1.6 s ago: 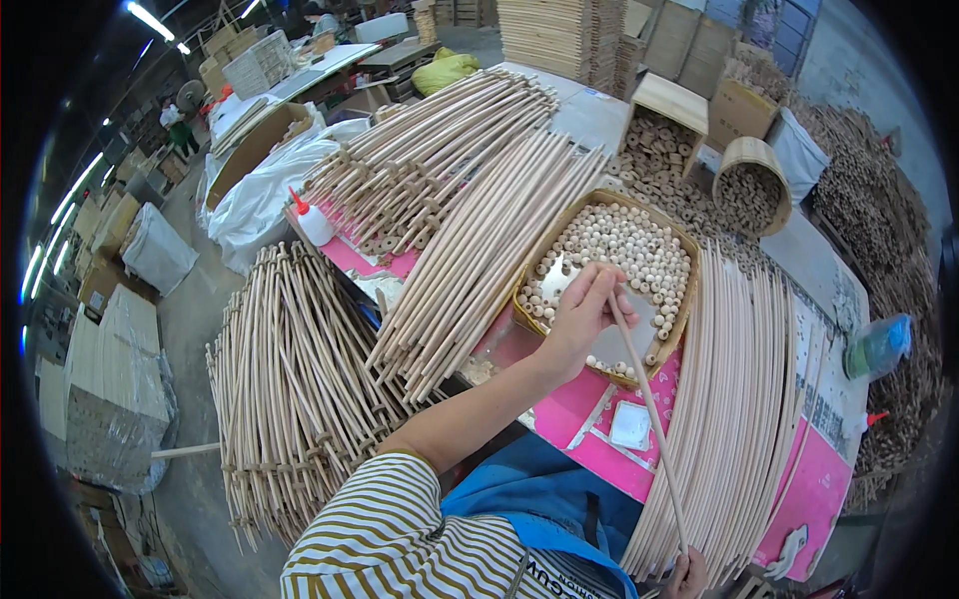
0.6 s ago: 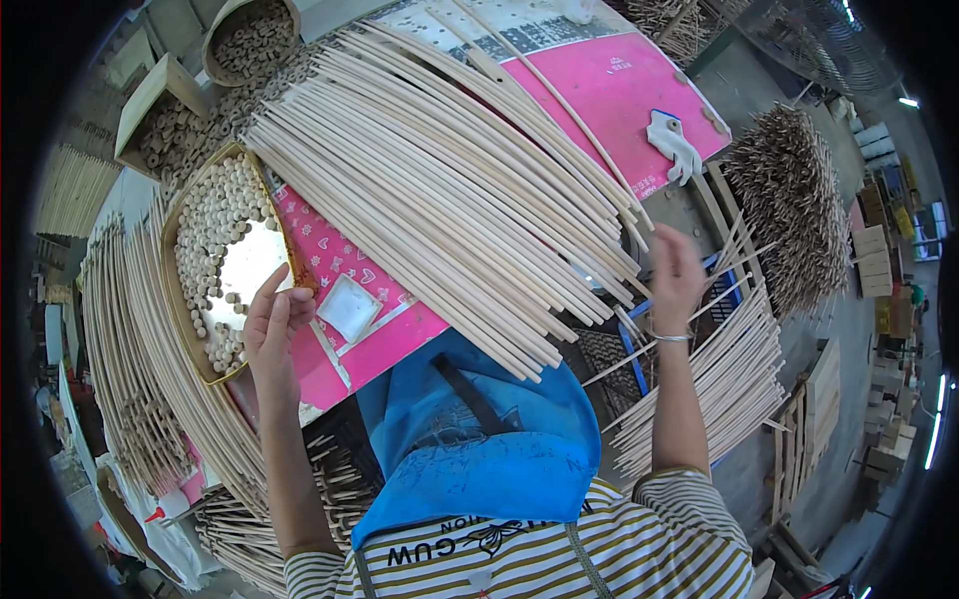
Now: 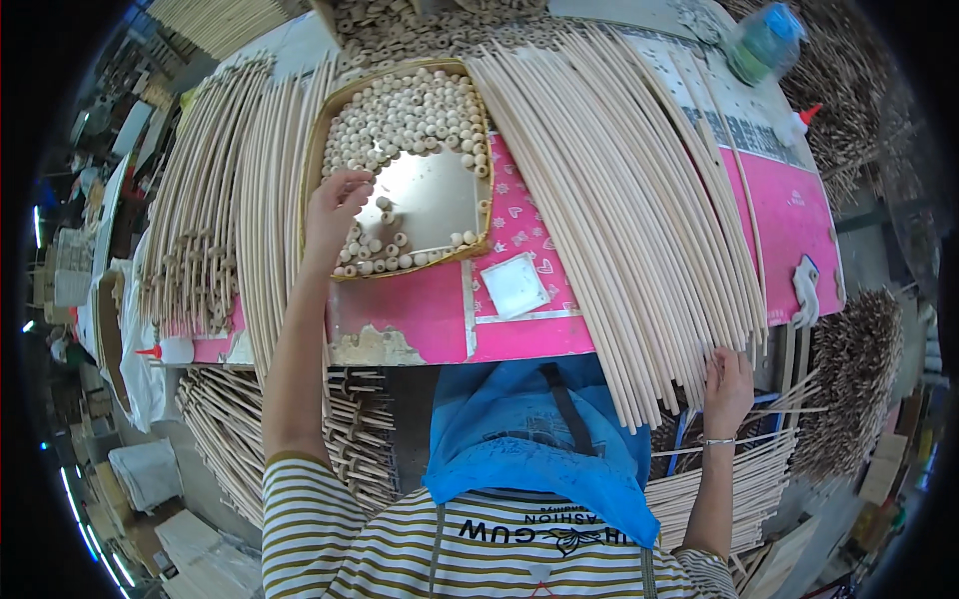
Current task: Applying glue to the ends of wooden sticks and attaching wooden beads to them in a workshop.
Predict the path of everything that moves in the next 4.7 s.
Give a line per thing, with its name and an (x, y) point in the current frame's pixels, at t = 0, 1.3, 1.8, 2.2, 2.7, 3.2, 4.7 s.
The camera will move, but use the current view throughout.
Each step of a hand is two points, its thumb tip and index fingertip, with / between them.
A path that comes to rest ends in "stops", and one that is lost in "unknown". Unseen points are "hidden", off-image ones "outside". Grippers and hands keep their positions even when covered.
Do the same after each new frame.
long wooden stick: hidden (688, 177) (710, 197) (698, 251) (703, 287) (697, 329) (758, 436)
round wooden bead: hidden (479, 303) (487, 297) (504, 294) (501, 296) (491, 282) hidden
left hand: (367, 189)/(370, 176) (472, 306)/(484, 286) (482, 297)/(492, 287) (492, 295)/(505, 283) (490, 297)/(502, 287) (491, 286)/(500, 264) (524, 298)/(538, 256)
right hand: (715, 365)/(722, 354) (546, 266)/(549, 263) (579, 249)/(576, 249) (588, 264)/(577, 262) (575, 287)/(565, 282) (580, 303)/(563, 295) (763, 428)/(771, 423)

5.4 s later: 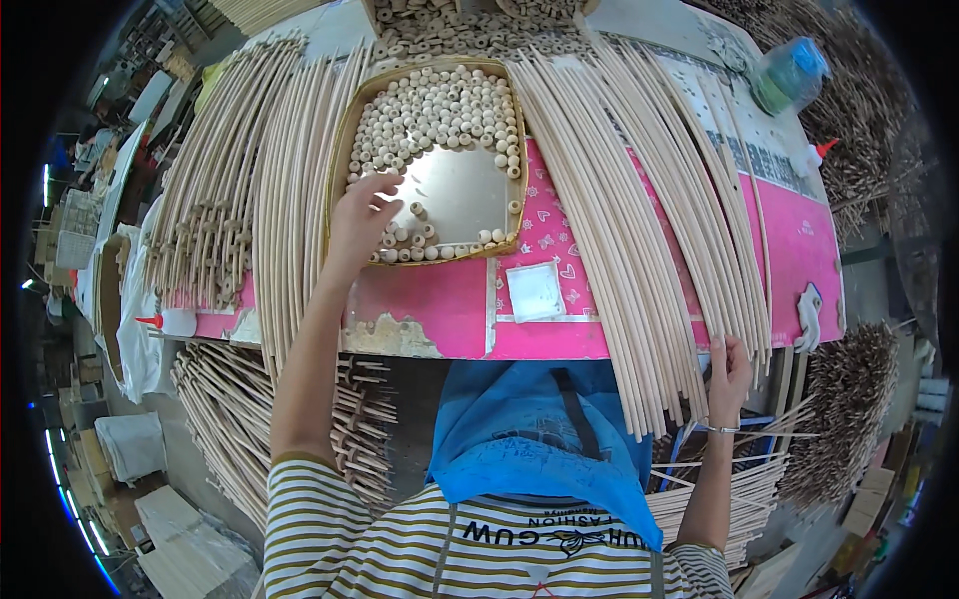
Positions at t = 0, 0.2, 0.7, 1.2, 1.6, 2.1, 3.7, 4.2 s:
long wooden stick: hidden (784, 174) (703, 174) (724, 206) (728, 248) (724, 301) (820, 398) (718, 495)
round wooden bead: hidden hidden (502, 298) (518, 292) (533, 288) (528, 298) (902, 274) (803, 451)
left hand: (399, 203)/(402, 179) (414, 206)/(412, 194) (502, 303)/(510, 285) (517, 297)/(520, 283) (534, 294)/(535, 284) (529, 302)/(533, 289) (433, 170)/(435, 148) (401, 217)/(401, 209)
right hand: (721, 342)/(721, 336) (719, 311)/(711, 305) (558, 263)/(563, 258) (588, 253)/(587, 250) (600, 266)/(594, 261) (592, 295)/(588, 290) (767, 447)/(767, 436) (707, 496)/(703, 496)

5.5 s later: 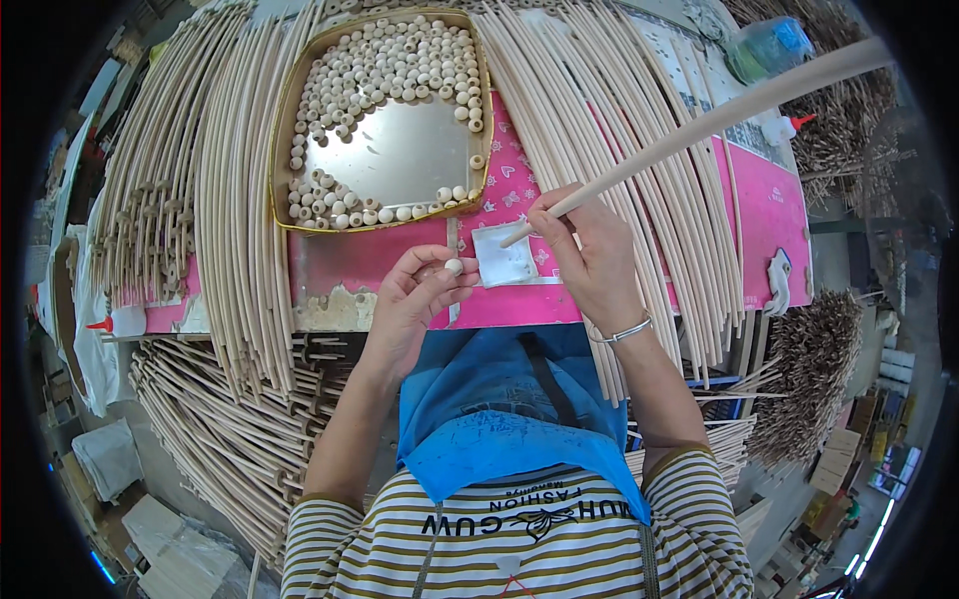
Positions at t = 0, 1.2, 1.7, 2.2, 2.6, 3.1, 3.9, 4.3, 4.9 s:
long wooden stick: (682, 138) (711, 216) (672, 120) (708, 200) (711, 218) (708, 258) (560, 297) (541, 333) (785, 333)
round wooden bead: (453, 268) (482, 257) (463, 254) (480, 255) (489, 258) (498, 251) (342, 224) (667, 189) (872, 220)
left hand: (451, 267)/(456, 252) (475, 255)/(486, 247) (459, 251)/(469, 244) (473, 253)/(483, 243) (480, 255)/(491, 246) (494, 245)/(506, 234) (354, 221)/(360, 196) (298, 241)/(331, 223) (357, 206)/(364, 178)
right hand: (538, 217)/(539, 212) (619, 217)/(603, 210) (554, 193)/(555, 194) (621, 206)/(600, 207) (616, 221)/(593, 222) (630, 241)/(608, 236) (690, 345)/(700, 325) (662, 369)/(657, 359) (736, 387)/(739, 378)

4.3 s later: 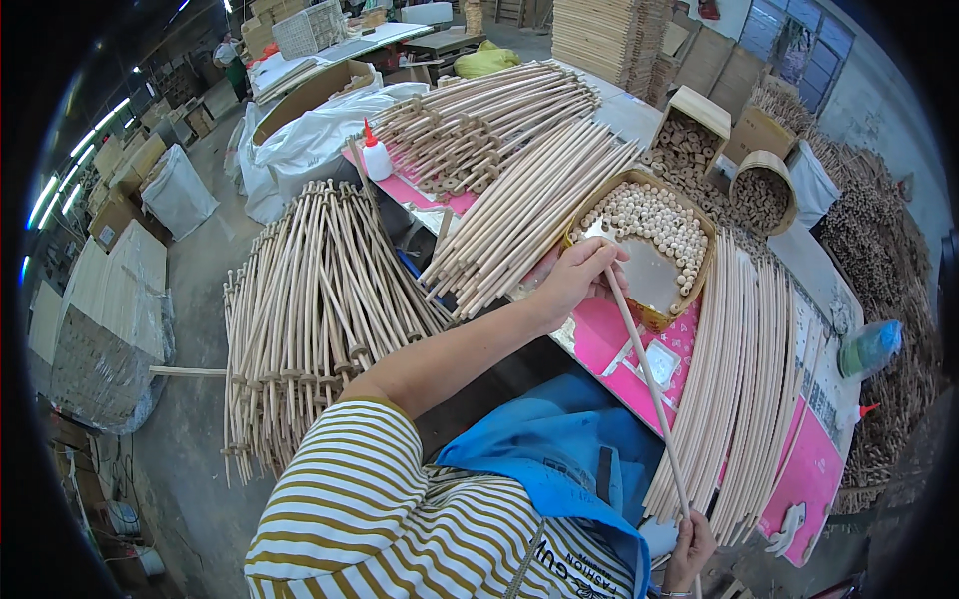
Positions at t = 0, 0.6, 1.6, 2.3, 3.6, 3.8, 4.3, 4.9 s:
long wooden stick: (659, 412) (777, 566) hidden hidden hidden hidden hidden hidden
round wooden bead: (770, 370) (889, 477) hidden hidden hidden hidden hidden hidden
left hand: (612, 247)/(626, 259) (615, 273)/(624, 265) (612, 338)/(630, 324) (603, 343)/(609, 307) (607, 365)/(622, 338) (606, 365)/(620, 337) (603, 357)/(612, 319) (611, 281)/(619, 275)
right hand: (689, 519)/(688, 513) (711, 597)/(716, 593) (732, 462)/(741, 450) (610, 357)/(614, 338) (604, 362)/(608, 353) (604, 361)/(605, 355) (602, 360)/(608, 345) (696, 400)/(701, 402)

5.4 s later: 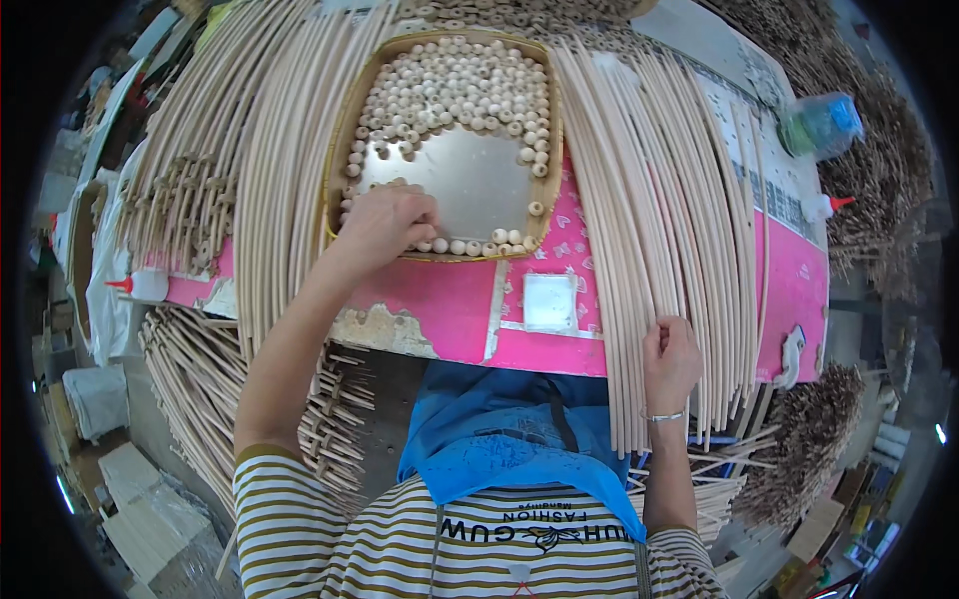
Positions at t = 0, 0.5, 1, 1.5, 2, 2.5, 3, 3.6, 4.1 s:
long wooden stick: hidden (759, 283) (726, 242) (725, 294) (713, 330) (712, 360) (639, 375) (615, 403) (687, 526)
round wooden bead: hidden (490, 311) (509, 328) (514, 314) (523, 314) (514, 329) (498, 275) (494, 237) hidden
left hand: (427, 233)/(422, 223) (482, 310)/(502, 296) (507, 334)/(516, 316) (513, 316)/(519, 303) (515, 319)/(524, 310) (512, 330)/(515, 316) (520, 282)/(523, 248) (506, 240)/(532, 207) (593, 343)/(610, 318)
right hand: (651, 328)/(657, 324) (701, 290)/(693, 291) (584, 268)/(593, 271) (683, 284)/(664, 290) (695, 325)/(666, 321) (689, 359)/(659, 356) (638, 397)/(626, 388) (642, 456)/(643, 449) (676, 514)/(673, 517)

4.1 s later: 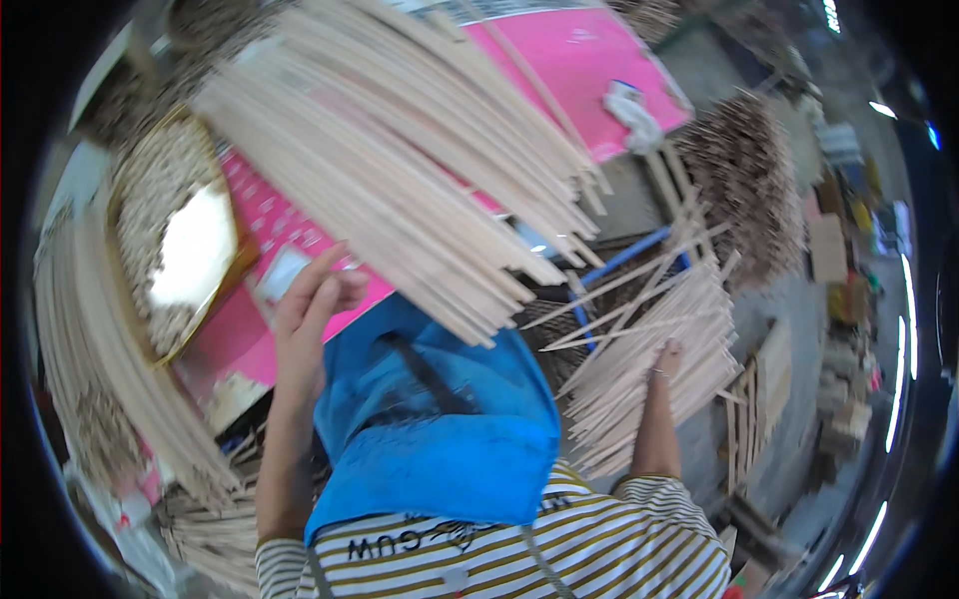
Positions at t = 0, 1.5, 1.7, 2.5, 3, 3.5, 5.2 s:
long wooden stick: hidden (281, 97) (299, 100) (359, 137) (381, 180) (397, 220) hidden
round wooden bead: hidden (274, 317) (277, 309) (277, 303) (275, 311) (258, 290) hidden
left hand: (325, 290)/(332, 253) (278, 325)/(275, 307) (280, 317)/(280, 298) (277, 311)/(279, 293) (277, 317)/(275, 301) (270, 293)/(254, 265) (336, 318)/(343, 287)
right hand: (661, 330)/(662, 334) (261, 261)/(269, 254) (265, 247)/(275, 241) (296, 215)/(294, 234) (288, 267)/(292, 269) (335, 241)/(318, 249) (523, 208)/(523, 194)

